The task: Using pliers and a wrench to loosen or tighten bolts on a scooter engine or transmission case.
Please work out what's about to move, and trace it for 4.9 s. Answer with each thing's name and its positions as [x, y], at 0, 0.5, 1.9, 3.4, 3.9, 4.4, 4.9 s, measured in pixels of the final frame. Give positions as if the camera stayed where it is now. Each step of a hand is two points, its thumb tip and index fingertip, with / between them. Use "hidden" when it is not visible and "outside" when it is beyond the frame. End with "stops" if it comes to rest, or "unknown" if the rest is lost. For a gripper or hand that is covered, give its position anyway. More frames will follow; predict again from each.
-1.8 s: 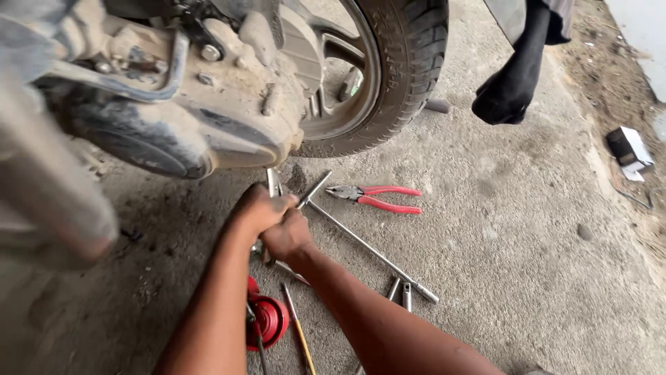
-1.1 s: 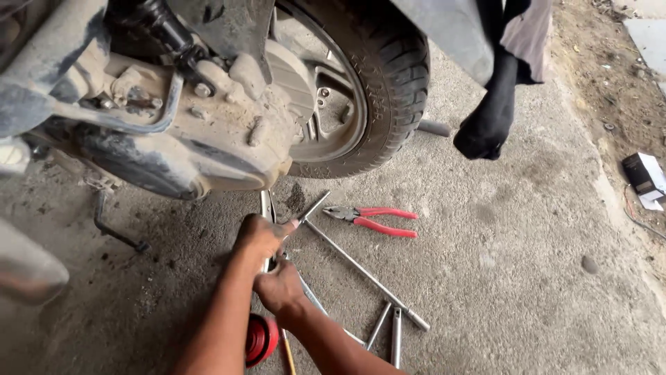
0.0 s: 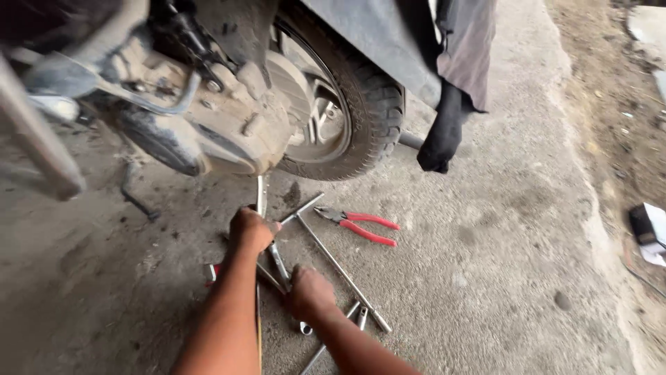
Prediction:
silver locking pliers: [260, 214] [265, 210] [273, 230] [267, 227] [257, 230] [254, 235] [258, 236]
silver ring wrench: [288, 286] [329, 256] [293, 213] [287, 216] [288, 219] [282, 215] [292, 224]
left hand: [280, 227]/[255, 222] [297, 240]/[275, 239] [292, 242]/[286, 237] [271, 212]/[268, 206] [261, 198]/[266, 215] [254, 199]/[271, 222] [263, 205]/[260, 221]
right hand: [289, 297]/[296, 285] [322, 256]/[324, 260] [296, 182]/[292, 198] [291, 179]/[281, 194] [287, 201]/[289, 206] [287, 190]/[283, 192] [291, 204]/[294, 202]

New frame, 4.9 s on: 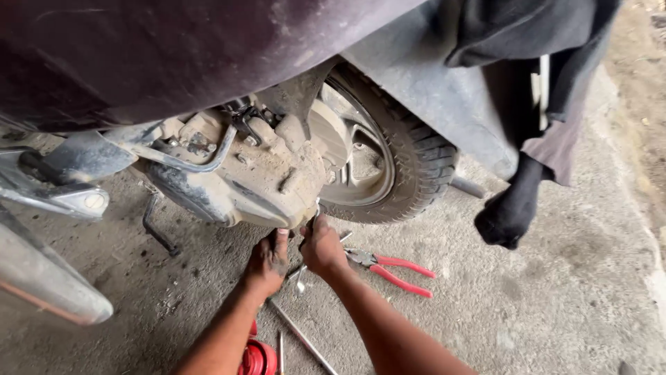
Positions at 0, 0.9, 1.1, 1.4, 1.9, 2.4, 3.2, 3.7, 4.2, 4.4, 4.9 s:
silver locking pliers: [273, 264] [274, 268] [268, 268] [274, 258] [275, 269] [282, 276] [302, 274] [333, 268] [374, 298] [382, 298] [360, 287]
silver ring wrench: [308, 248] [301, 256] [317, 274] [338, 324] stops
left hand: [280, 231]/[275, 245] [281, 227]/[283, 244] [279, 228]/[279, 236] [298, 239]/[288, 248] [295, 255]/[285, 253] [303, 270]/[294, 260] [309, 277]/[294, 266] [336, 293]/[327, 290] [359, 313]/[353, 311] [358, 291]/[354, 285] [381, 270]/[348, 287]
right hand: [310, 229]/[312, 227] [293, 243]/[310, 235] [310, 245]/[317, 262] [270, 299]/[295, 274] [249, 315]/[261, 320] [256, 327]/[269, 310] [304, 317]/[306, 311] [343, 326]/[346, 311] [368, 307]/[362, 313] [371, 312]/[367, 303] [356, 315]/[359, 301]

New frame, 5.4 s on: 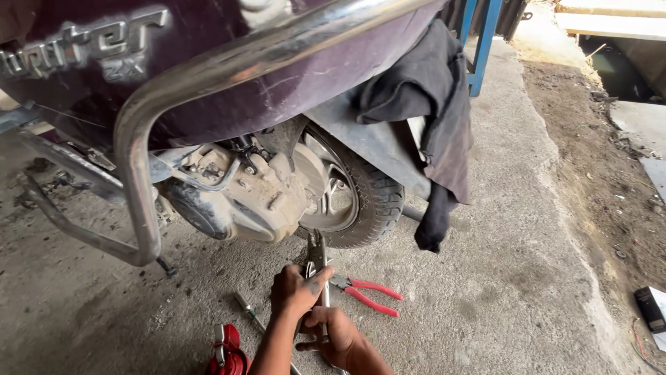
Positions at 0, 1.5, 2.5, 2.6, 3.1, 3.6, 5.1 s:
silver locking pliers: [318, 279] [319, 294] [303, 306] [304, 304] [308, 296] [315, 296] [320, 296]
left hand: [332, 270]/[312, 286] [329, 302]/[339, 286] [306, 309]/[317, 289] [306, 309]/[318, 287] [315, 306]/[325, 283] [324, 305]/[334, 283] [323, 309]/[335, 286]
right hand: [307, 320]/[304, 318] [334, 345]/[345, 312] [356, 314]/[348, 312] [351, 312]/[350, 311] [318, 364]/[353, 297] [323, 353]/[345, 310] [328, 351]/[349, 286]

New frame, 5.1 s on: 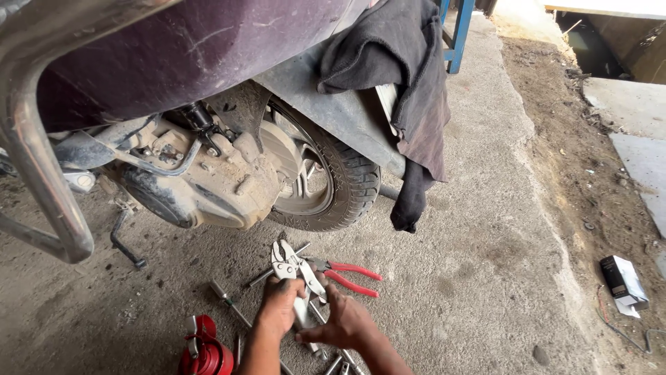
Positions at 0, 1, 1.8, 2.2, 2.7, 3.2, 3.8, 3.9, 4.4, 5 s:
silver locking pliers: [297, 279] [295, 286] [297, 283] [304, 280] [307, 283] [306, 285] [306, 284] [307, 284] [306, 288] [308, 290]
left hand: [300, 292]/[313, 269] [301, 292]/[311, 267] [306, 291]/[315, 266] [314, 293]/[320, 270] [317, 296]/[324, 273] [315, 294]/[323, 272] [316, 296]/[323, 272] [317, 298]/[325, 273] [317, 300]/[325, 276] [319, 302]/[327, 278]
right hand: [305, 333]/[327, 268] [304, 343]/[321, 309] [304, 330]/[320, 299] [312, 333]/[336, 290] [315, 329]/[339, 291] [320, 329]/[335, 284] [317, 328]/[338, 279] [315, 334]/[342, 286] [315, 330]/[339, 279] [323, 329]/[340, 279]

